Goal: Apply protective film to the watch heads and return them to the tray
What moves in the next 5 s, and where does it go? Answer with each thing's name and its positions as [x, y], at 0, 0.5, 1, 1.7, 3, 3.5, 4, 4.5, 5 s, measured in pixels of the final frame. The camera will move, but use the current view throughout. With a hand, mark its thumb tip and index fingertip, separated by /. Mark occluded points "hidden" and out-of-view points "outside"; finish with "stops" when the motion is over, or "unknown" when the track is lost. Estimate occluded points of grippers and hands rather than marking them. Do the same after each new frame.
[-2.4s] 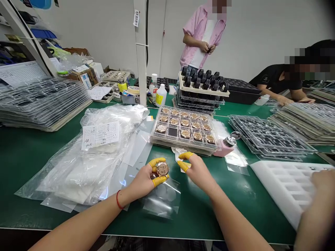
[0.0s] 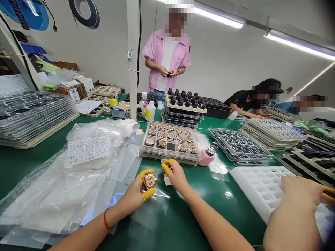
rose-gold watch head: [150, 181] [146, 185] [148, 177] [146, 175] [150, 179] [149, 180] [152, 182] [148, 177] [152, 181]
white wiping cloth: [164, 165] [148, 182] [157, 171] [157, 171] stops
small white pad with yellow edge: [167, 180] [167, 180] [167, 180] [167, 180] [169, 178] [154, 180] [157, 175] [152, 185] [169, 168]
clear protective film sheet: [149, 216] [148, 224] [146, 223] [151, 215] [148, 223] [148, 228] [144, 229] [138, 231] [143, 226]
left hand: [157, 189]/[155, 172] [156, 191]/[156, 177] [153, 184]/[151, 170] [154, 182]/[151, 168] [156, 188]/[153, 172] [156, 187]/[156, 173] [159, 191]/[159, 176] [155, 184]/[154, 171] [157, 190]/[156, 172]
right hand: [161, 168]/[160, 168] [152, 186]/[148, 186] [161, 171]/[159, 169] [161, 172]/[162, 175] [172, 182]/[169, 174] [157, 184]/[154, 183] [162, 177]/[156, 177] [161, 185]/[151, 188] [158, 176]/[155, 167]

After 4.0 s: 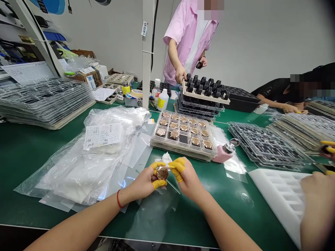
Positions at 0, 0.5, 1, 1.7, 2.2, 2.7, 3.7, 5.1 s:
rose-gold watch head: [162, 173] [158, 168] [162, 172] [180, 137] [183, 138] stops
rose-gold watch head: [196, 142] [196, 142] [196, 142] [196, 142] [195, 142] [159, 171] [162, 168] [162, 170]
white wiping cloth: [166, 158] [166, 158] [166, 158] [166, 158] [166, 158] [166, 158] [168, 163] [159, 151]
small white pad with yellow edge: [167, 167] [162, 175] [181, 161] stops
clear protective film sheet: [152, 215] [147, 216] [151, 212] [154, 199] [153, 203] [149, 210] [155, 208] [154, 207]
left hand: [168, 182]/[169, 168] [165, 176]/[164, 162] [166, 181]/[166, 163] [165, 180]/[166, 168] [165, 180]/[166, 171] [165, 180]/[164, 163] [165, 177]/[165, 164] [164, 177]/[163, 162]
right hand: [173, 169]/[167, 169] [171, 177]/[161, 178] [168, 167]/[165, 158] [176, 137]/[174, 135] [196, 139]/[197, 140] [165, 162]/[163, 160] [169, 165]/[166, 162] [167, 168]/[164, 171]

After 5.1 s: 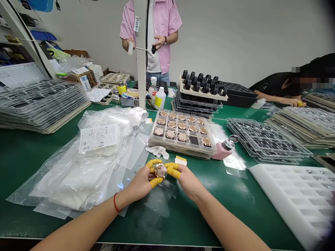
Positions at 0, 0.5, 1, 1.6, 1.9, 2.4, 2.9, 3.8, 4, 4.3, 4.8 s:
rose-gold watch head: [161, 172] [161, 173] [160, 170] [159, 171] [161, 173] [158, 169] [161, 174] [159, 168] [159, 171] [161, 171] [176, 157]
small white pad with yellow edge: [181, 161] [181, 161] [179, 163] [162, 170] [164, 166] [160, 177] [165, 168] [169, 168] [164, 171] [170, 169] [182, 170]
clear protective film sheet: [154, 210] [156, 209] [155, 212] [154, 209] [153, 213] [149, 213] [150, 216] [151, 210] [152, 213] [151, 216] [156, 207]
left hand: [163, 178]/[162, 163] [164, 181]/[164, 165] [165, 179]/[163, 163] [164, 179]/[163, 163] [166, 181]/[167, 167] [165, 178]/[164, 163] [167, 183]/[168, 167] [164, 176]/[162, 161] [163, 179]/[164, 164] [165, 180]/[165, 164] [165, 180]/[164, 179]
right hand: [166, 169]/[163, 172] [165, 170]/[163, 173] [172, 165]/[172, 163] [166, 173]/[163, 171] [169, 168]/[166, 168] [166, 176]/[161, 179] [168, 167]/[167, 170] [171, 167]/[170, 170] [169, 170]/[166, 171] [172, 162]/[169, 162] [174, 156]/[174, 149]

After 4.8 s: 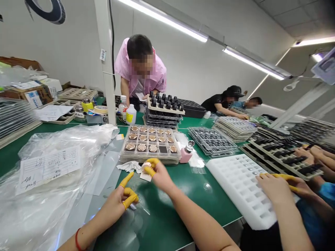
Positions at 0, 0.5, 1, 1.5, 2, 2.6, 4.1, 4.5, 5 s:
rose-gold watch head: [147, 168] [163, 149] stops
rose-gold watch head: [173, 149] [174, 148] [146, 174] [127, 187] [128, 186] [128, 191] [128, 183] [128, 184] [132, 187]
white wiping cloth: [130, 167] [130, 167] [130, 167] [128, 168] [133, 176] [127, 186] [132, 174] stops
clear protective film sheet: [129, 227] [127, 222] [125, 234] [128, 231] [123, 234] [121, 240] [125, 227] [128, 220] [131, 224]
left hand: [137, 194]/[137, 194] [136, 195]/[140, 192] [139, 197]/[140, 182] [137, 194]/[135, 176] [136, 193]/[134, 177] [136, 195]/[137, 179] [134, 190]/[133, 174] [134, 191]/[132, 175] [140, 195]/[138, 179]
right hand: [144, 167]/[145, 161] [172, 147]/[172, 147] [144, 171]/[146, 163] [141, 171]/[139, 172] [143, 180]/[143, 178] [133, 190]/[130, 192] [139, 187]/[139, 189] [143, 177]/[145, 180] [135, 185]/[137, 190]

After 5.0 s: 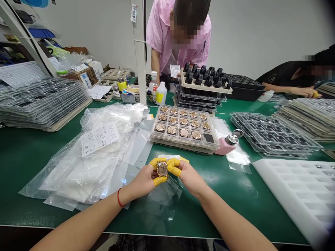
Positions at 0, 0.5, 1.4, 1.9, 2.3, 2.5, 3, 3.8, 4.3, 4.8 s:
rose-gold watch head: [162, 169] [162, 169] [159, 167] [162, 169] [157, 163] [157, 162] [217, 136] [212, 137] [209, 138] [209, 138]
rose-gold watch head: [206, 126] [206, 126] [206, 126] [206, 126] [206, 126] [206, 126] [206, 126] [200, 130] [160, 167] [160, 170]
small white pad with yellow edge: [184, 160] [184, 160] [163, 166] [166, 163] [173, 160] [179, 157] [181, 155] stops
clear protective film sheet: [161, 200] [160, 202] [156, 204] [158, 208] [155, 203] [155, 200] [155, 191] [154, 201] [157, 202] [157, 206]
left hand: [169, 178]/[167, 162] [169, 178]/[167, 163] [167, 175]/[165, 160] [170, 178]/[170, 163] [164, 171]/[162, 156] [164, 170]/[162, 155] [163, 169]/[160, 154] [164, 173]/[165, 162] [166, 177]/[165, 159] [167, 178]/[168, 166]
right hand: [165, 167]/[167, 172] [166, 168]/[167, 173] [165, 171]/[161, 169] [171, 165]/[165, 165] [174, 159]/[170, 156] [179, 153]/[178, 151] [213, 135]/[211, 131] [193, 131]/[192, 126] [173, 157]/[173, 156] [164, 168]/[160, 168]

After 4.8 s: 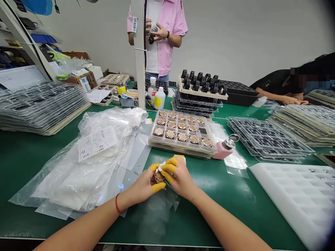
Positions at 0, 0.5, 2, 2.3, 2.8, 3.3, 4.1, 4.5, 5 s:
rose-gold watch head: [159, 176] [154, 166] [159, 173] [159, 174] [159, 173] [158, 172] [157, 170] [158, 174] [157, 170]
small white pad with yellow edge: [181, 158] [181, 158] [181, 158] [181, 158] [181, 158] [179, 162] [161, 176] [163, 173] [163, 171]
clear protective film sheet: [155, 214] [154, 205] [155, 210] [156, 210] [157, 208] [157, 207] [154, 207] [152, 210] [152, 207]
left hand: [165, 184]/[167, 172] [162, 173]/[157, 158] [165, 182]/[165, 165] [165, 183]/[166, 166] [165, 182]/[165, 165] [165, 182]/[163, 164] [165, 181]/[163, 164] [165, 184]/[166, 167] [164, 180]/[163, 163]
right hand: [162, 173]/[159, 174] [168, 165]/[168, 159] [164, 170]/[161, 173] [163, 171]/[163, 175] [167, 168]/[166, 168] [177, 163]/[179, 165] [169, 176]/[162, 178] [171, 173]/[163, 174] [168, 174]/[164, 173]

